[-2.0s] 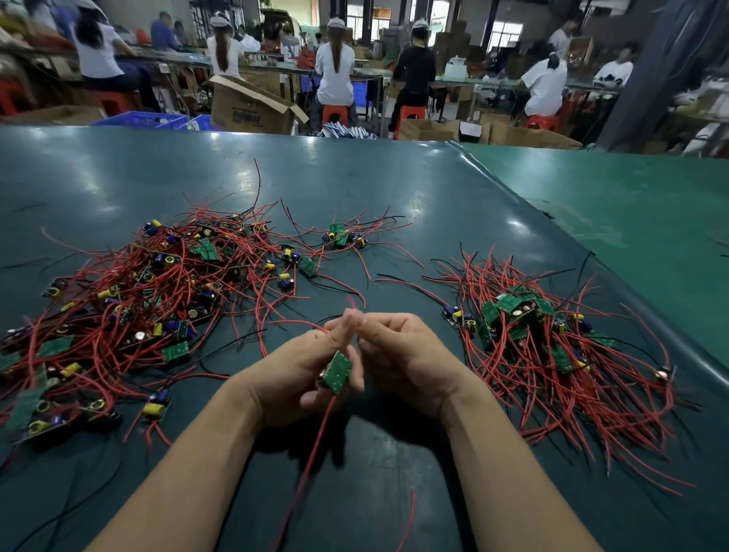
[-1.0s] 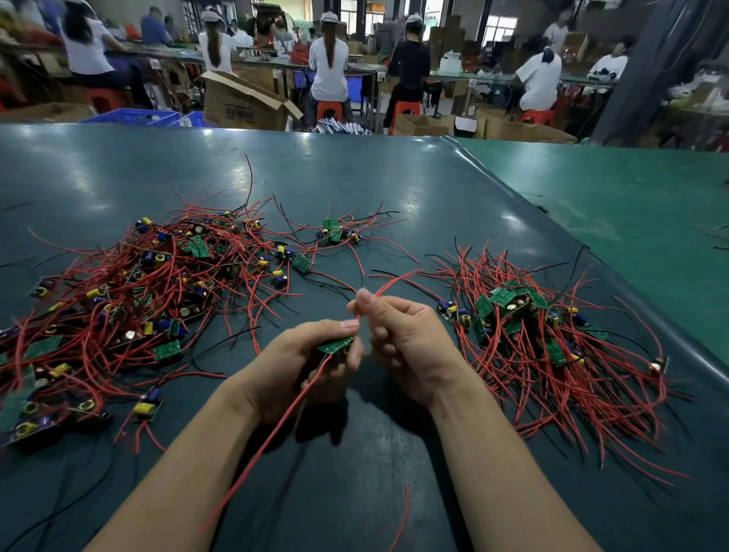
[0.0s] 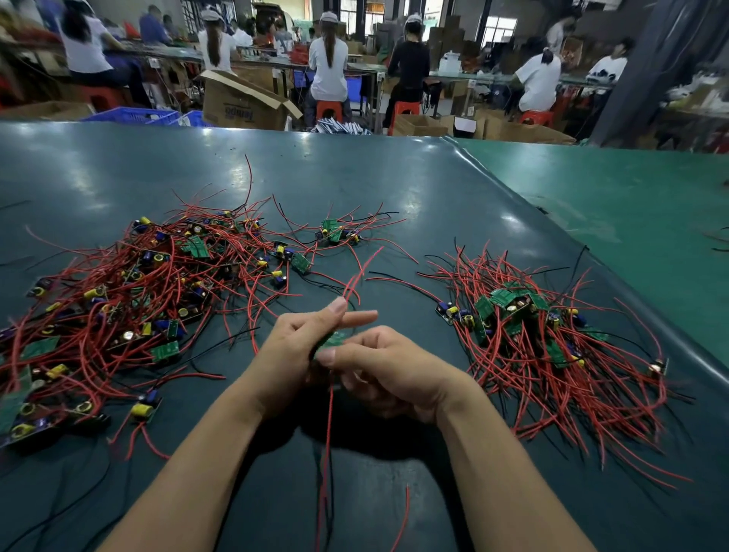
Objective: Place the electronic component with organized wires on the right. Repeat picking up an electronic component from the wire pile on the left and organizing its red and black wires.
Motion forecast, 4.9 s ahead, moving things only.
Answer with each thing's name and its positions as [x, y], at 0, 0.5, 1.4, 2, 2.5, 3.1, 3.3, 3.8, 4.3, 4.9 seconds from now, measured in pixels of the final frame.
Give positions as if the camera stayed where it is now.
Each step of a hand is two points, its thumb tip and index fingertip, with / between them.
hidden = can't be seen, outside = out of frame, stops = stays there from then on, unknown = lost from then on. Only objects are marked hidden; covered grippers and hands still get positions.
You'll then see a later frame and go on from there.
small green circuit board with red and black wires: [331, 340] [500, 297] stops
small green circuit board with red and black wires: hidden hidden hidden hidden [312, 296] [338, 307] [344, 297] [347, 304] [344, 311] [345, 312]
left hand: [339, 300]/[374, 314] [258, 265]/[296, 289] [227, 305]/[227, 303] [249, 302]/[239, 290] [323, 293]/[315, 289] [343, 309]/[347, 295] [329, 288]/[329, 287] [346, 310]/[340, 297] [344, 314]/[336, 308] [344, 315]/[336, 308]
right hand: [314, 347]/[348, 383] [447, 278]/[443, 291] [391, 293]/[384, 295] [386, 297]/[381, 299] [375, 290]/[365, 303] [352, 296]/[350, 298] [363, 289]/[354, 295] [362, 284]/[361, 301] [430, 276]/[424, 281] [442, 277]/[436, 269]

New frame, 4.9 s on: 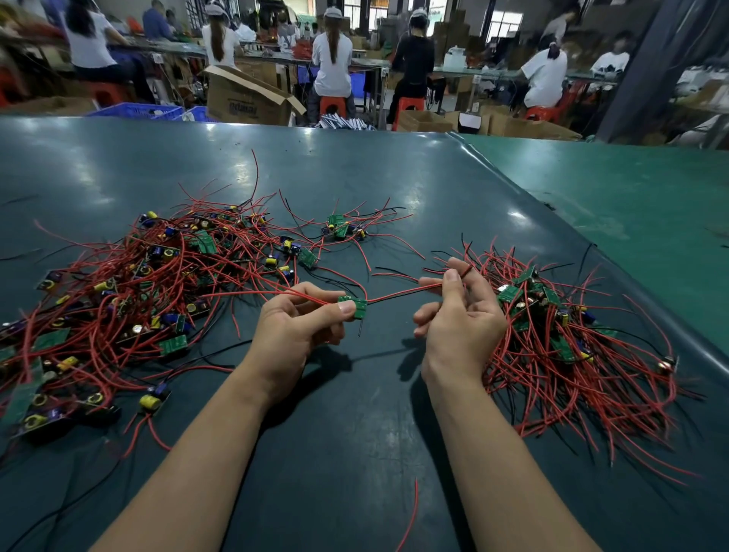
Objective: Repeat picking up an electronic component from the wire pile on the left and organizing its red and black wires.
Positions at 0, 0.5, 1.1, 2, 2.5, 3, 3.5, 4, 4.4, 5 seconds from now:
small green circuit board with red and black wires: [353, 307] [350, 304] [349, 300] [326, 287] [347, 303] [346, 306] [346, 307] [350, 303] [458, 270] [510, 295]
left hand: [352, 310]/[344, 303] [347, 306]/[337, 299] [350, 306]/[338, 299] [341, 293]/[329, 270] [365, 308]/[348, 291] [362, 312]/[343, 296] [364, 318]/[344, 301] [341, 313]/[349, 287] [276, 264]/[268, 254] [287, 300]/[270, 309]
right hand: [451, 273]/[445, 265] [459, 271]/[454, 261] [426, 267]/[412, 277] [336, 300]/[329, 285] [382, 278]/[378, 279] [448, 266]/[431, 275] [455, 278]/[447, 273] [329, 306]/[324, 325] [444, 256]/[419, 278] [442, 272]/[413, 286]

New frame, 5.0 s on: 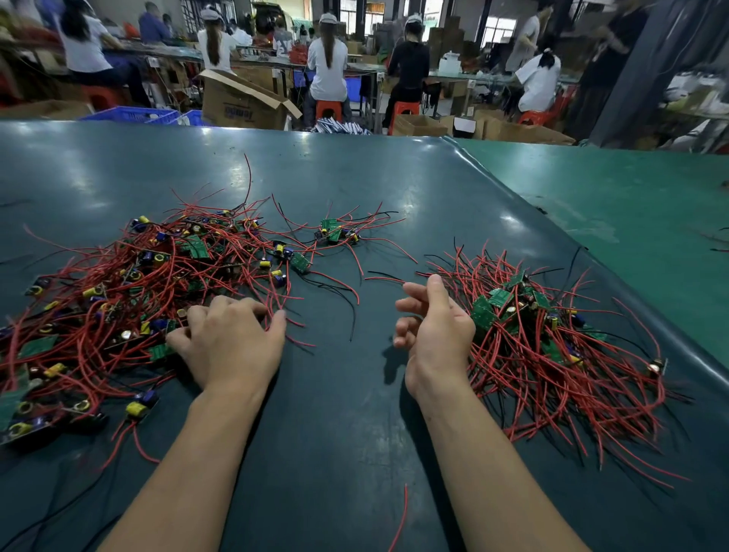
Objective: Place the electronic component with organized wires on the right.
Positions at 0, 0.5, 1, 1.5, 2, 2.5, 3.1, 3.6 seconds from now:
small green circuit board with red and black wires: hidden [320, 327] [340, 294] [266, 274] [336, 308] [328, 299] [330, 306] [360, 259]
left hand: [278, 305]/[261, 314] [331, 308]/[333, 312] [335, 294]/[339, 342] [255, 265]/[253, 271] [315, 289]/[321, 301] [280, 285]/[276, 288] [331, 316]/[330, 303] [295, 279]/[318, 311]
right hand: [432, 276]/[404, 290] [334, 320]/[339, 271] [383, 282]/[376, 281] [343, 329]/[333, 288] [355, 297]/[352, 312] [361, 296]/[356, 305] [340, 311]/[336, 312] [361, 252]/[366, 260]

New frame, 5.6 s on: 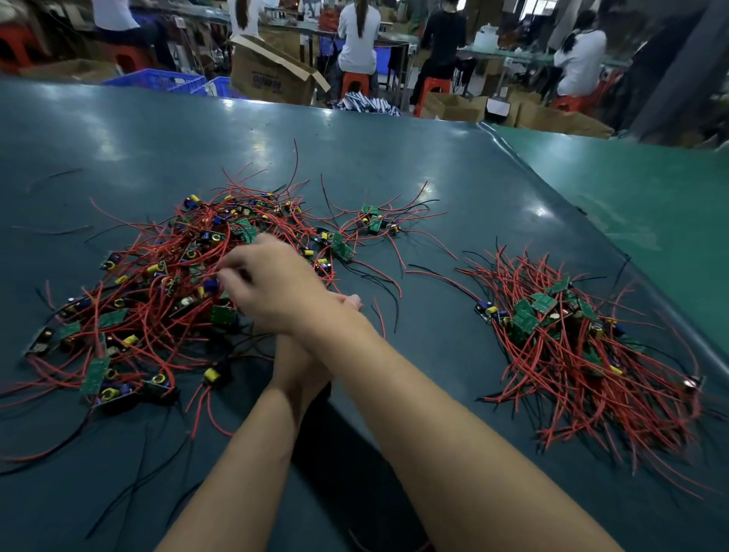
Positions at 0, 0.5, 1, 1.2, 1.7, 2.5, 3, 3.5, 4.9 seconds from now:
small green circuit board with red and black wires: [210, 287] [378, 277] [367, 296] [369, 295] [356, 297] [364, 309] [364, 305] [359, 300] [357, 296]
right hand: [221, 267]/[222, 272] [382, 276]/[377, 263] [388, 293]/[389, 293] [390, 291]/[391, 291] [382, 288]/[378, 297] [451, 281]/[454, 266] [465, 279]/[456, 275] [405, 282]/[392, 290] [377, 296]/[374, 296]

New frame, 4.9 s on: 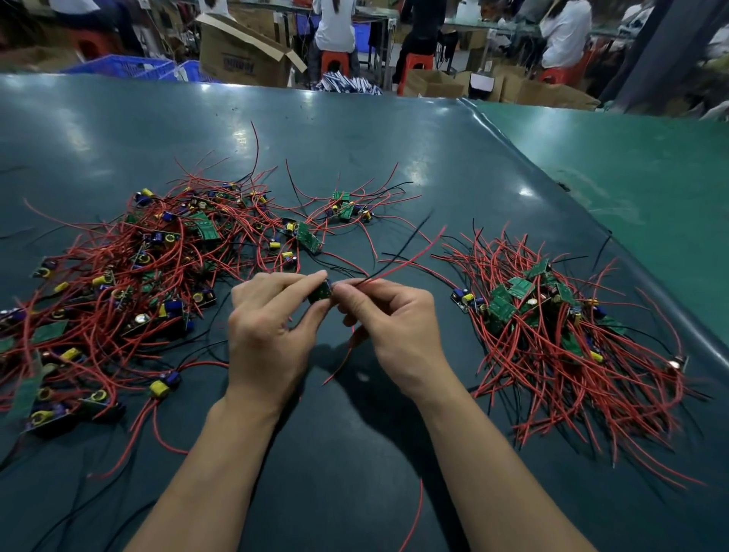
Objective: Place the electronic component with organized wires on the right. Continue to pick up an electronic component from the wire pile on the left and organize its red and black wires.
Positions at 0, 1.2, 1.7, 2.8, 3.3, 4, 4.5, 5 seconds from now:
small green circuit board with red and black wires: [320, 291] [372, 273] [522, 292] hidden hidden hidden hidden hidden
small green circuit board with red and black wires: hidden hidden hidden hidden [199, 279] [359, 314] [350, 295] [340, 287]
left hand: [325, 299]/[318, 273] [298, 284]/[295, 271] [219, 281]/[197, 260] [197, 314]/[164, 269] [218, 268]/[156, 233] [362, 312]/[365, 289] [342, 278]/[343, 289] [298, 277]/[295, 277]
right hand: [339, 291]/[335, 291] [369, 276]/[358, 300] [481, 263]/[458, 272] [431, 269]/[413, 280] [429, 269]/[411, 280] [366, 276]/[348, 277] [376, 276]/[368, 269] [375, 277]/[368, 278]

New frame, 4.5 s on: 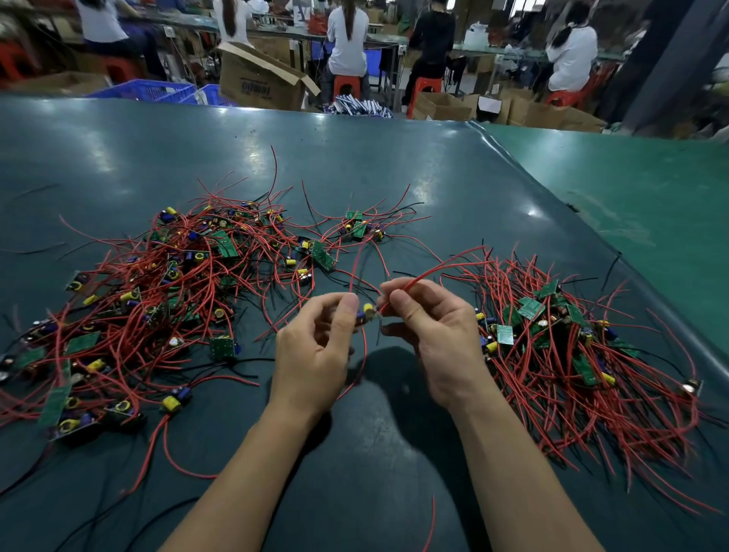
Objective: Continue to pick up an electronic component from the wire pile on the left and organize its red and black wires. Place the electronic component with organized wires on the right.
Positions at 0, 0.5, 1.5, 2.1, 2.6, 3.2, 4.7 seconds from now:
small green circuit board with red and black wires: [364, 313] [355, 305] [368, 309] [362, 305] [363, 318] [392, 298] hidden
left hand: [357, 296]/[358, 307] [315, 294]/[312, 294] [361, 316]/[362, 306] [354, 314]/[359, 303] [357, 307]/[364, 306] [261, 284]/[287, 301] [243, 325]/[222, 308]
right hand: [390, 295]/[382, 289] [388, 295]/[381, 296] [450, 276]/[435, 284] [387, 288]/[378, 301] [364, 304]/[363, 317] [393, 282]/[390, 306] [366, 312]/[365, 310]

